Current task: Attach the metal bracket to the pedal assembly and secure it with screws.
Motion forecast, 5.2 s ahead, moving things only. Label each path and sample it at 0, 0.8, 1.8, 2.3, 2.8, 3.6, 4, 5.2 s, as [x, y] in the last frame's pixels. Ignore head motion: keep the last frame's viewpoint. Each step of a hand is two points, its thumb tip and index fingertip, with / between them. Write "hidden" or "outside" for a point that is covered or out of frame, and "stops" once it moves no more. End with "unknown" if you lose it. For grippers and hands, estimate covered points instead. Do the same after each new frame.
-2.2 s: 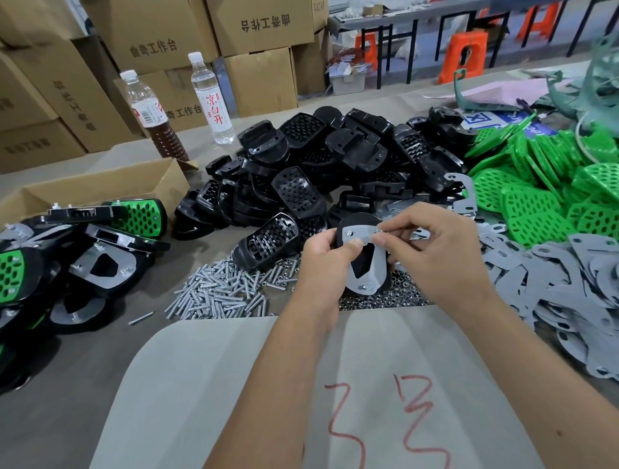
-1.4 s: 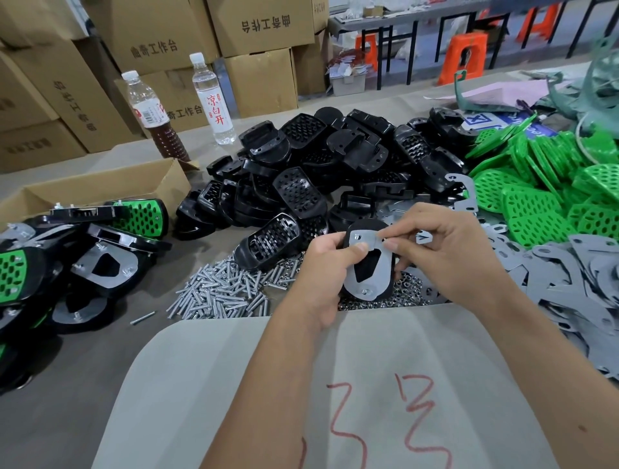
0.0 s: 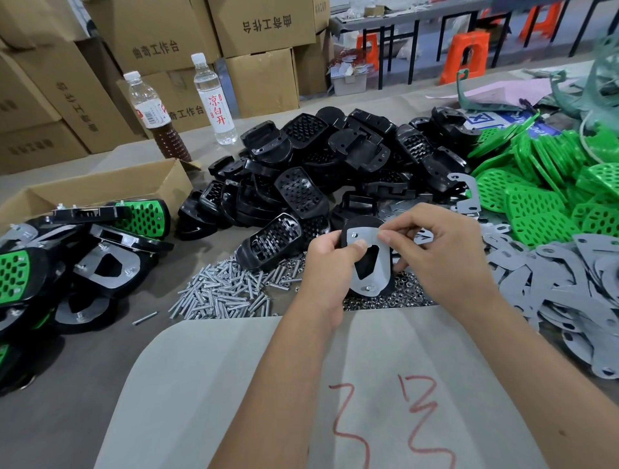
black pedal assembly with silver metal bracket: [368, 257] [368, 257] [367, 248] [366, 228] [366, 226] [361, 223] [347, 225] [359, 252]
left hand: [362, 247]/[373, 240] [361, 248]/[371, 241] [358, 237]/[365, 232] [366, 231]/[361, 219] [366, 232]/[360, 219] [359, 231]/[356, 220] [341, 231]/[339, 229] [359, 242]/[361, 242]
right hand: [380, 235]/[379, 234] [387, 240]/[379, 233] [386, 231]/[386, 229] [387, 226]/[388, 229] [387, 220]/[393, 232] [382, 222]/[396, 243] [391, 226]/[382, 228] [380, 237]/[377, 229]

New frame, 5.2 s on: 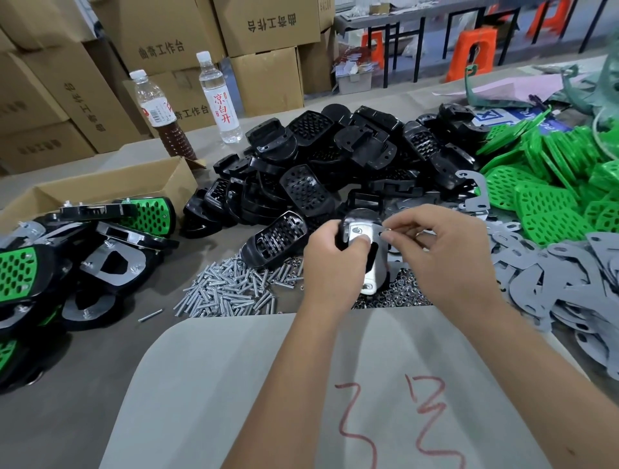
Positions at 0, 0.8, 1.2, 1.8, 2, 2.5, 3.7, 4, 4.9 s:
right hand: [386, 235]/[384, 226] [385, 240]/[386, 236] [392, 238]/[384, 234] [385, 239]/[382, 239] [395, 231]/[391, 225] [379, 243]/[388, 239] [407, 211]/[422, 250] [414, 206]/[430, 259] [381, 229]/[400, 249]

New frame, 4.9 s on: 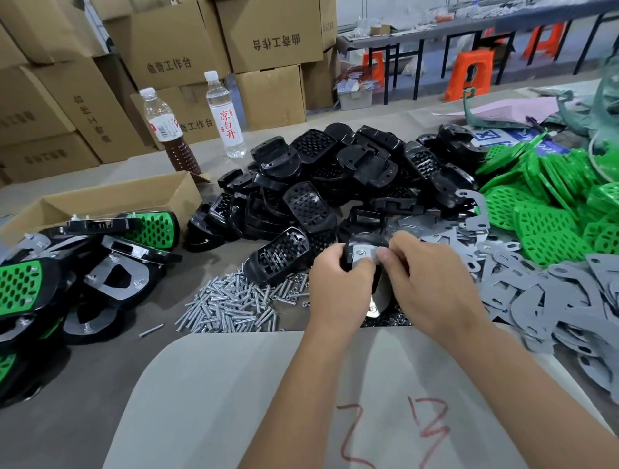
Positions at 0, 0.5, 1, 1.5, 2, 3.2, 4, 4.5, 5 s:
black pedal assembly with silver metal bracket: [368, 266] [368, 258] [371, 257] [367, 259] [367, 259] [324, 251] [376, 245] [377, 248] [375, 253]
left hand: [370, 258]/[369, 263] [369, 252]/[368, 263] [376, 252]/[373, 261] [368, 252]/[364, 263] [369, 249]/[367, 259] [321, 240]/[323, 241] [385, 247]/[371, 241] [388, 254]/[372, 241] [372, 254]/[365, 246]
right hand: [382, 248]/[401, 267] [387, 246]/[399, 262] [391, 240]/[405, 262] [388, 248]/[399, 265] [386, 240]/[405, 263] [351, 303]/[366, 304] [381, 239]/[382, 234] [381, 244]/[381, 235] [401, 235]/[400, 236]

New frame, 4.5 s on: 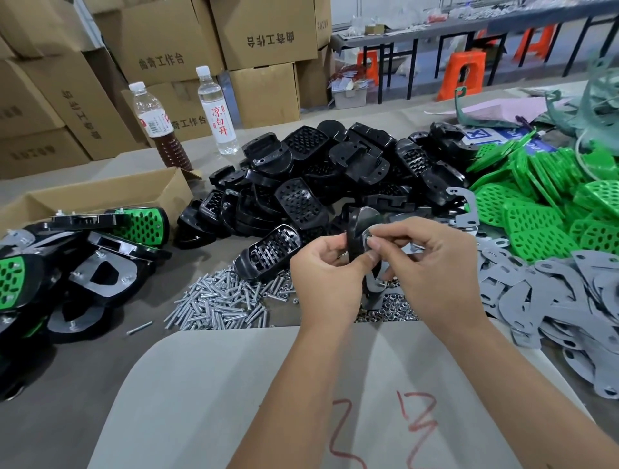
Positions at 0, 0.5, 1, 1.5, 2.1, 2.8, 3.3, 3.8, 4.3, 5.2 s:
black pedal assembly with silver metal bracket: [368, 244] [366, 249] [366, 241] [353, 235] [359, 239] [369, 241] [358, 238] stops
left hand: [379, 250]/[363, 238] [363, 250]/[356, 243] [369, 252]/[356, 245] [355, 244]/[338, 238] [367, 246]/[350, 239] [375, 246]/[362, 241] [370, 246]/[354, 241] [368, 244]/[353, 242] [366, 244]/[351, 238] [370, 239]/[355, 241]
right hand: [372, 240]/[371, 231] [392, 231]/[390, 232] [390, 235]/[387, 228] [369, 244]/[377, 237] [369, 246]/[372, 238] [381, 227]/[382, 242] [373, 239]/[368, 232] [371, 238]/[363, 234] [368, 240]/[365, 232] [372, 238]/[368, 231]

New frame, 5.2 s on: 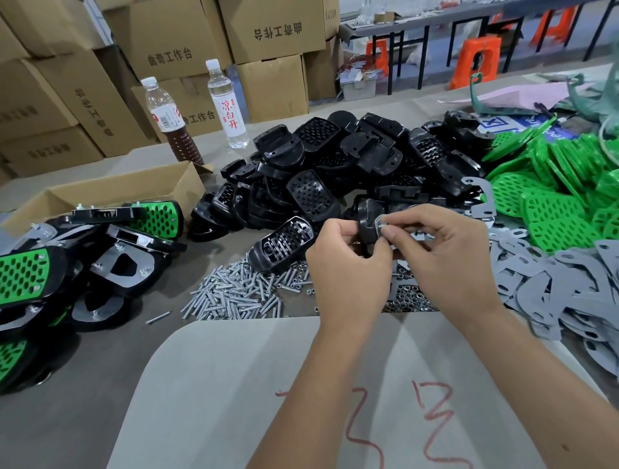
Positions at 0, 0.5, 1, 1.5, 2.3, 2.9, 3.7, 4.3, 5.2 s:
left hand: [383, 230]/[368, 231] [379, 235]/[366, 231] [377, 236]/[368, 228] stops
right hand: [386, 228]/[382, 221] [388, 228]/[383, 223] [389, 225]/[383, 224] [389, 223]/[384, 231] [384, 231]/[386, 221] [387, 229]/[388, 227] [385, 227]/[382, 223] [389, 221]/[385, 231] [402, 211]/[397, 253]

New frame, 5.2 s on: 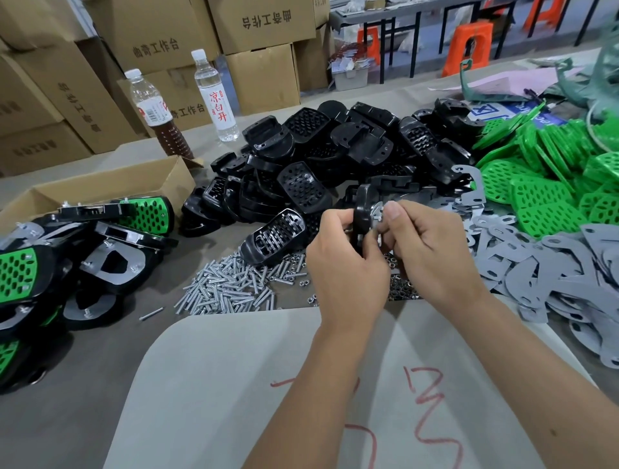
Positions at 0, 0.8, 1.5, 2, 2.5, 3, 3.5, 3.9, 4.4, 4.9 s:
black pedal assembly with silver metal bracket: [367, 215] [376, 235] [379, 230] [376, 233] [373, 217] [382, 218] [370, 211] [309, 204] [336, 210] [348, 214]
left hand: [367, 230]/[357, 219] [361, 230]/[359, 230] [380, 227]/[369, 226] [389, 255]/[384, 232] [381, 227]/[369, 214] [389, 222]/[383, 215] [367, 228]/[362, 209] [307, 208]/[292, 201] [355, 232]/[317, 206] [365, 233]/[333, 209]
right hand: [392, 200]/[388, 243] [413, 189]/[389, 238] [388, 215]/[386, 217] [388, 209]/[392, 224] [387, 211]/[392, 211] [401, 196]/[406, 219] [398, 194]/[398, 226] [338, 286]/[340, 269] [379, 219]/[379, 224] [364, 235]/[362, 231]

